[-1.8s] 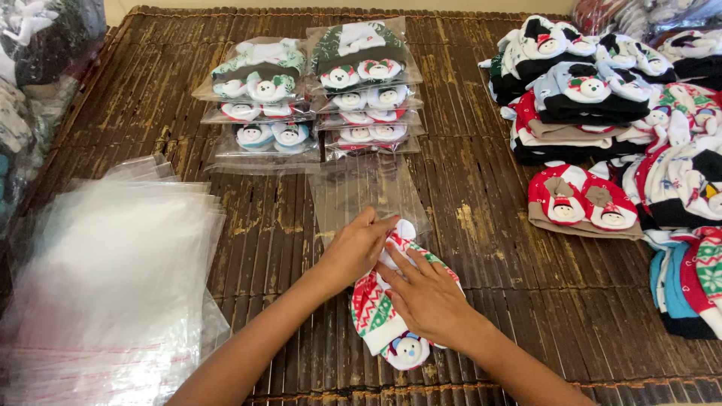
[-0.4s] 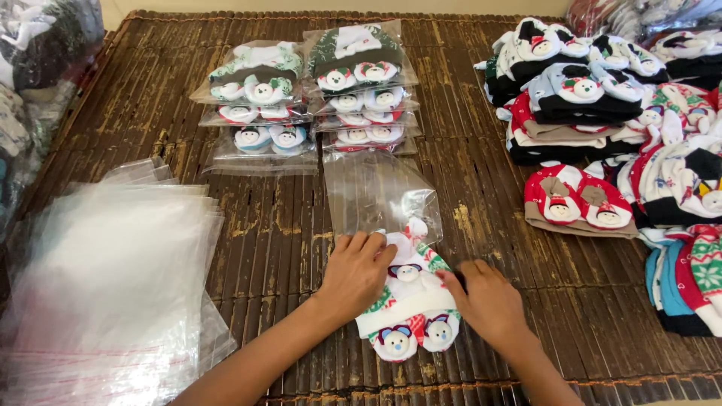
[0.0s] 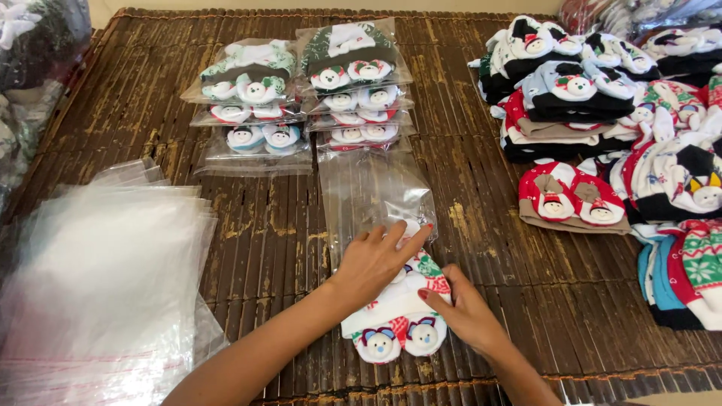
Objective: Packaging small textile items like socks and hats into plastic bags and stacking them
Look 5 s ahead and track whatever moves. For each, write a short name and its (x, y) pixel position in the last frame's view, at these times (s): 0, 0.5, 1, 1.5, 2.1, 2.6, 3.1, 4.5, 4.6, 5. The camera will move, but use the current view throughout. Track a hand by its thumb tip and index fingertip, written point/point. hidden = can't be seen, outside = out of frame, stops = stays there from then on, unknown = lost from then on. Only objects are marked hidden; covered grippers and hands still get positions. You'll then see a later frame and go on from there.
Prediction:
red-green patterned hat and booties set: (397, 295) (381, 314) (421, 269) (395, 253) (391, 252) (390, 258) (376, 233) (369, 215) (370, 215) (366, 210)
clear plastic bag: (377, 212) (376, 215) (374, 206) (347, 211) (365, 215) (368, 220) (364, 217) (371, 228) (372, 229) (368, 219)
left hand: (396, 246)/(425, 222) (429, 240)/(400, 246) (399, 260)/(397, 257) (400, 251)/(407, 220) (403, 309)/(432, 246) (402, 279)/(412, 250) (401, 280)/(413, 253) (340, 272)/(338, 271) (340, 274)/(338, 271) (321, 253)/(318, 253)
right hand: (424, 297)/(430, 285) (410, 320)/(415, 302) (460, 267)/(459, 255) (410, 253)/(430, 236) (433, 268)/(427, 251) (414, 324)/(412, 290) (383, 300)/(386, 271) (427, 234)/(427, 241) (427, 238)/(427, 243) (437, 222)/(435, 225)

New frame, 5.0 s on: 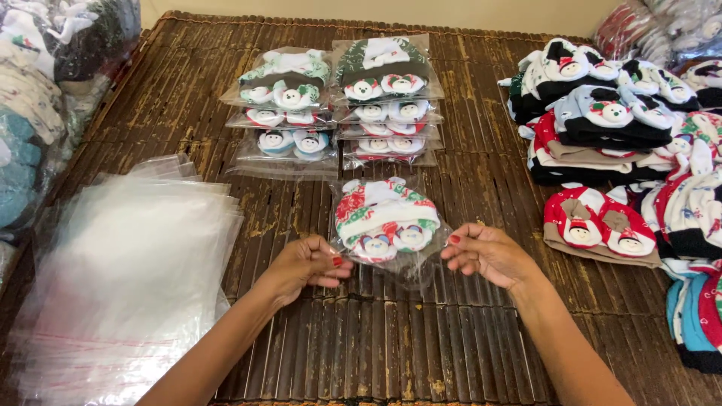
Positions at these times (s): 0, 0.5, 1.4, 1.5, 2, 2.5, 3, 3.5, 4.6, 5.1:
red-green patterned hat and booties set: (386, 219) (385, 225) (389, 232) (390, 232) (396, 225) (405, 233) stops
clear plastic bag: (387, 228) (385, 227) (389, 233) (390, 233) (396, 225) (405, 233) stops
stack of bagged sets with light green top hat: (283, 113) (283, 113) (283, 113) (283, 113) (283, 113) (283, 113) (296, 114) (298, 109) (311, 79) (299, 76)
stack of bagged sets with dark green top hat: (386, 98) (386, 98) (386, 98) (386, 98) (386, 98) (386, 98) (386, 98) (394, 90) (397, 72) (392, 77)
left hand: (338, 259)/(336, 258) (320, 262)/(330, 258) (341, 249)/(337, 236) (346, 247)/(340, 237) (353, 246)/(354, 235) (250, 168)/(249, 174) (293, 139)/(303, 154) (312, 149)/(300, 145) (326, 127)/(320, 123) (337, 156)/(325, 157)
right hand: (456, 236)/(454, 239) (446, 272)/(440, 269) (431, 258)/(438, 237) (435, 250)/(442, 231) (438, 249)/(444, 230) (462, 183)/(466, 182) (428, 52)/(468, 68) (410, 90)/(442, 101) (410, 78)/(432, 90) (411, 76)/(435, 82)

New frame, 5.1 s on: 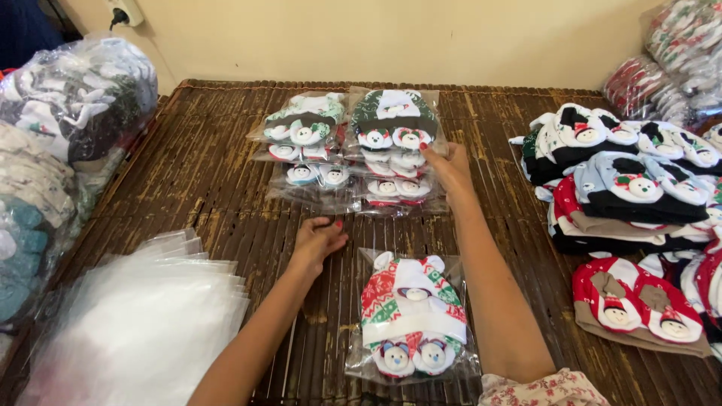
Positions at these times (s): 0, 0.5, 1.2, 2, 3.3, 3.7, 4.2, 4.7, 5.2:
red-green patterned hat and booties set: (413, 314) (413, 314) (405, 324) (422, 295) (398, 252) (372, 269) (297, 244) (303, 237) (295, 246)
clear plastic bag: (413, 315) (413, 315) (405, 325) (425, 294) (398, 251) (374, 267) (297, 243) (303, 236) (295, 245)
left hand: (339, 223)/(326, 221) (338, 351)/(335, 365) (345, 357)/(351, 343) (361, 325)/(354, 308) (360, 291)/(376, 274) (326, 300)/(334, 294) (263, 274)/(264, 269) (261, 284)/(263, 262) (300, 337)/(299, 291)
right hand: (415, 144)/(440, 146) (469, 284)/(473, 291) (454, 351)/(452, 346) (461, 334)/(459, 312) (443, 296)/(441, 291) (416, 311)/(412, 306) (340, 276)/(336, 278) (354, 291)/(345, 272) (565, 355)/(546, 305)

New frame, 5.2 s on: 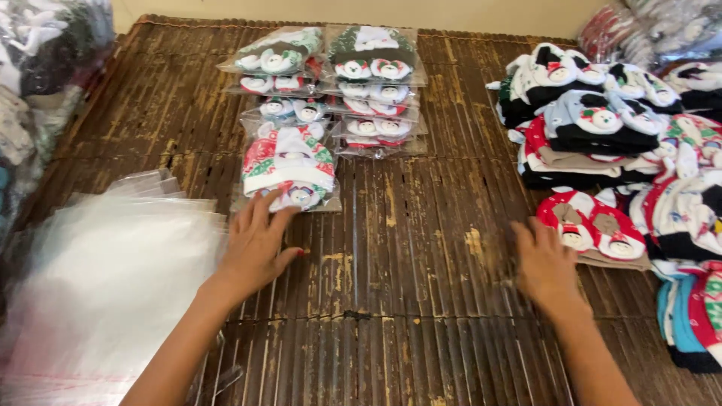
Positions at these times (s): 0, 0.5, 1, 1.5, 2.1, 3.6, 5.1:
red hat with white ears and tan brim: (591, 230) (534, 257) (401, 284) (393, 270) (397, 270) stops
red bootie with snowman face: (569, 224) (510, 242) (375, 288) (377, 277) (378, 277) (442, 257) (387, 317)
red bootie with snowman face: (617, 233) (559, 266) (430, 281) (424, 272) (475, 272) (492, 270) (492, 270)
left hand: (296, 252)/(294, 210) (383, 285)/(387, 257) (361, 269)/(360, 236) (370, 253)/(371, 219) (369, 255)/(368, 222) (386, 297)/(385, 292) (390, 283)/(402, 263)
right hand: (531, 266)/(516, 226) (493, 253)/(481, 236) (371, 323)/(364, 306) (428, 263)/(439, 259) (473, 255)/(471, 249) (468, 240)/(456, 237) (416, 340)/(392, 314)

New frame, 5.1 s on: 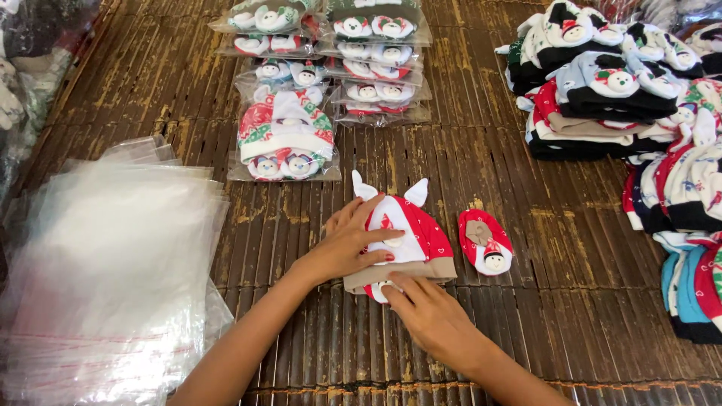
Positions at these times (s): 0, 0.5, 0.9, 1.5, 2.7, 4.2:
red bootie with snowman face: (485, 241) (485, 241) (485, 241) (485, 241) (420, 275) (427, 283)
left hand: (385, 257)/(397, 237) (390, 252)/(404, 237) (395, 263)/(404, 240) (395, 264)/(403, 237) (400, 255)/(414, 254) (408, 272)/(422, 258)
right hand: (410, 311)/(387, 286) (383, 310)/(384, 308) (381, 315)/(378, 308) (379, 320)/(374, 310) (429, 298)/(414, 284) (425, 305)/(425, 287)

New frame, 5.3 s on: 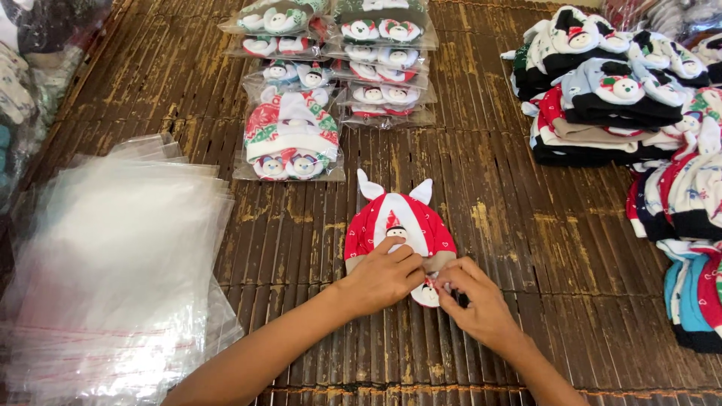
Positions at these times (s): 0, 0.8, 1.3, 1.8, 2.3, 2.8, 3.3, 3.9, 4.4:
red hat with white ears and tan brim: (398, 238) (400, 238) (401, 238) (399, 238) (390, 241) (392, 241) (389, 242) (383, 244) (383, 244)
clear plastic bag: hidden hidden hidden hidden hidden hidden hidden (121, 264) (135, 199)
left hand: (411, 279)/(414, 274) (358, 286)/(363, 268) (356, 279)/(359, 274) (354, 281)/(357, 278) (352, 246)/(361, 213) (385, 236)/(389, 214) (385, 250)/(382, 218) (130, 268)/(133, 269) (168, 228)/(168, 226)
right hand: (439, 294)/(439, 286) (388, 284)/(394, 277) (385, 293)/(387, 291) (457, 238)/(452, 237) (433, 245)/(433, 236) (413, 233)/(403, 219) (399, 248)/(393, 216) (431, 254)/(423, 241) (416, 257)/(410, 246)

